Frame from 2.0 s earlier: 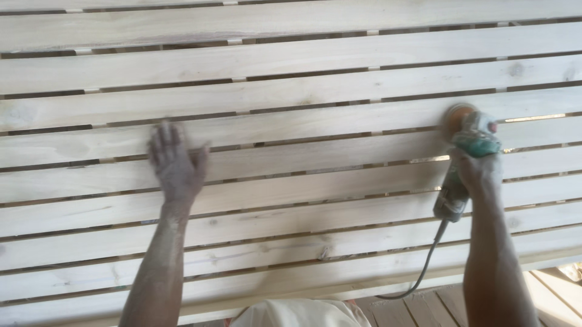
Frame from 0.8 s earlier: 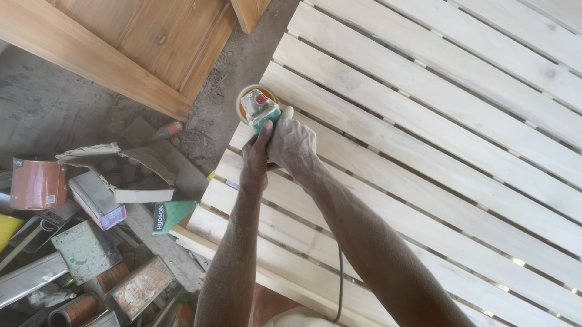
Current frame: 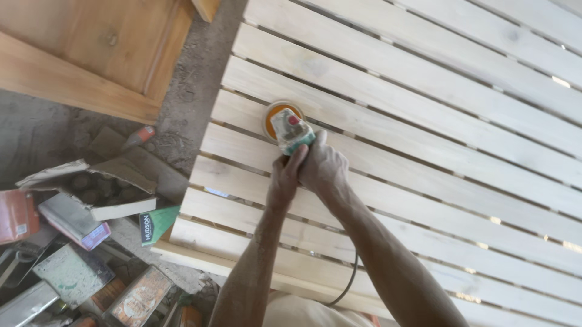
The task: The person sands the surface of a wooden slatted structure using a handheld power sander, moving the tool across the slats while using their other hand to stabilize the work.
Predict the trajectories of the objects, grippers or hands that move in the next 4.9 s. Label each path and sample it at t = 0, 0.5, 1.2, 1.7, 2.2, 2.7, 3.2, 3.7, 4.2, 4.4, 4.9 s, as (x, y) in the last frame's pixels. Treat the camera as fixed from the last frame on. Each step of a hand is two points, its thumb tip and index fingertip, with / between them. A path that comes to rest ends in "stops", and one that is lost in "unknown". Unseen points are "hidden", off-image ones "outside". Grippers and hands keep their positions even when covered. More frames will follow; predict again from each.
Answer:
green corded power sander with orange disc: (298, 143) (415, 220) (522, 264) (571, 266) (576, 250) outside outside outside outside outside outside
left hand: (299, 149)/(307, 148) (428, 225)/(419, 219) (547, 273)/(520, 264) (523, 238)/(504, 227) (471, 191)/(465, 160) (508, 206)/(504, 174) (572, 220)/(563, 187) (580, 219)/(574, 186) outside (579, 228)/(581, 196) (555, 230)/(559, 198)
right hand: (295, 157)/(312, 148) (404, 224)/(426, 223) (509, 267)/(528, 270) (554, 264)/(575, 266) (559, 248)/(580, 247) (573, 248)/outside outside outside outside outside outside

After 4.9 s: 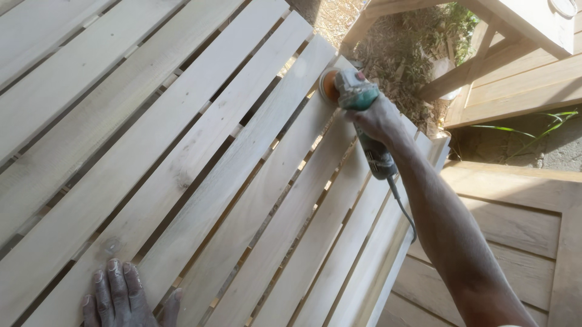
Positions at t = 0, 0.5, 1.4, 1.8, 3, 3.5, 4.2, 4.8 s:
green corded power sander with orange disc: (360, 98) (360, 94) outside (259, 256) outside outside outside outside
left hand: (171, 296)/(125, 268) (169, 299)/(123, 273) outside outside outside outside outside outside
right hand: (348, 117)/(358, 98) (345, 112)/(357, 102) outside (240, 284)/(252, 242) outside outside outside outside

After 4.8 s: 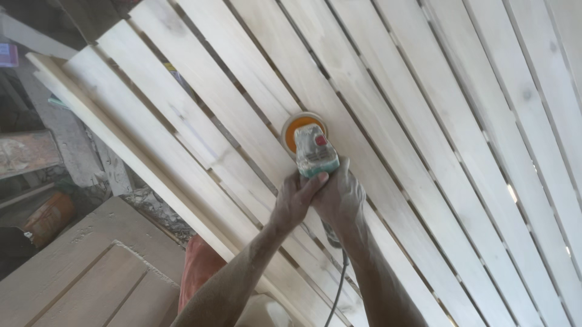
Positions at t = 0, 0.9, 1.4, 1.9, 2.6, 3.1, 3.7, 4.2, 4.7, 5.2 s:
green corded power sander with orange disc: (319, 166) (263, 6) (255, 15) (236, 8) (182, 26) (236, 113) (262, 172) (246, 173) (317, 255) (375, 298)
left hand: (324, 172)/(323, 169) outside/(269, 21) outside/(263, 26) outside/(244, 23) (167, 19)/(203, 38) (223, 115)/(247, 111) (255, 175)/(268, 168) (242, 176)/(257, 171) (322, 266)/(320, 255) (387, 312)/(372, 296)
right hand: (302, 177)/(334, 166) (258, 27)/(288, 4) (254, 41)/(281, 15) (237, 34)/(263, 21) (181, 50)/(214, 41) (225, 136)/(256, 129) (236, 183)/(272, 182) (231, 188)/(260, 185) (292, 268)/(323, 263) (358, 297)/(374, 304)

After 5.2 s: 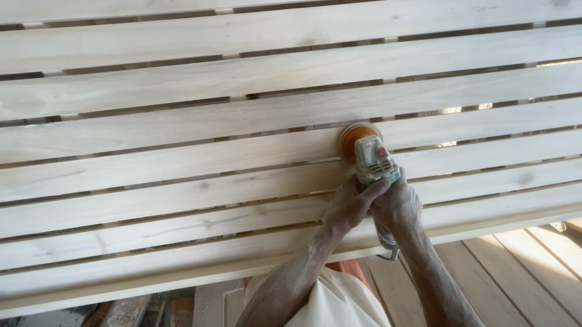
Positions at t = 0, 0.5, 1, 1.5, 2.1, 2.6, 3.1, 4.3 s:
green corded power sander with orange disc: (379, 174) (410, 171) (179, 184) (250, 182) (458, 179) (534, 140) (478, 116) outside
left hand: (386, 183)/(378, 175) (418, 177)/(397, 170) (168, 196)/(187, 182) (248, 193)/(255, 179) (471, 185)/(443, 175) (415, 131)/(409, 120) (374, 92)/(367, 53) (535, 123)/(547, 87)
right hand: (364, 188)/(391, 177) (387, 176)/(400, 176) (174, 206)/(205, 186) (240, 203)/(267, 189) (446, 188)/(460, 187) (516, 147)/(530, 143) (469, 123)/(479, 125) outside

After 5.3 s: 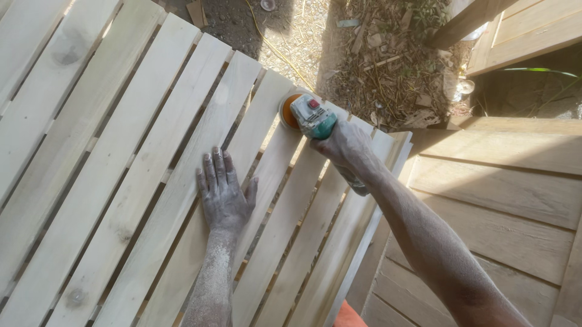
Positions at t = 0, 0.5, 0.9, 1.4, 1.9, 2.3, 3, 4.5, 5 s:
green corded power sander with orange disc: (321, 126) (313, 165) (297, 197) (338, 183) (349, 149) (324, 214) (362, 153) (368, 202) outside
left hand: (253, 179)/(223, 151) (239, 175)/(218, 151) (232, 222)/(203, 195) (249, 263)/(223, 234) (274, 258)/(255, 229) (258, 289)/(233, 264) (260, 292)/(224, 271) (257, 293)/(229, 278) outside
right hand: (316, 142)/(328, 130) (307, 180)/(321, 166) (299, 213)/(313, 195) (325, 194)/(342, 181) (334, 165)/(346, 157) (318, 228)/(334, 209) (351, 172)/(361, 161) (355, 220)/(365, 206) outside

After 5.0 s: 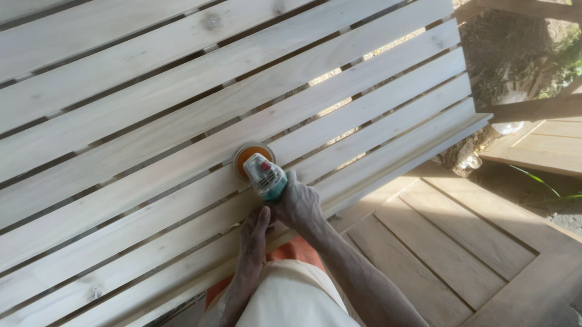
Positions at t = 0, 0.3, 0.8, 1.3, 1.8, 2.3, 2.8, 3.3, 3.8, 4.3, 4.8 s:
green corded power sander with orange disc: (273, 185) (172, 229) (139, 226) (228, 185) (70, 272) (200, 204) (350, 145) (449, 83) (446, 64) (270, 161) (111, 256)
left hand: (266, 208)/(269, 206) (179, 236)/(185, 225) (142, 230)/(156, 215) (228, 192)/(230, 184) (65, 276)/(98, 258) (205, 210)/(215, 199) (365, 145)/(351, 137) (366, 138)/(356, 105) (303, 162)/(287, 133) (236, 209)/(216, 191) (98, 273)/(122, 247)
right hand: (265, 200)/(286, 181) (179, 244)/(190, 220) (149, 233)/(161, 215) (227, 198)/(247, 183) (90, 269)/(101, 256) (203, 221)/(215, 198) (344, 155)/(359, 141) (434, 94)/(441, 92) (422, 77)/(428, 77) (259, 179)/(279, 157) (121, 270)/(132, 242)

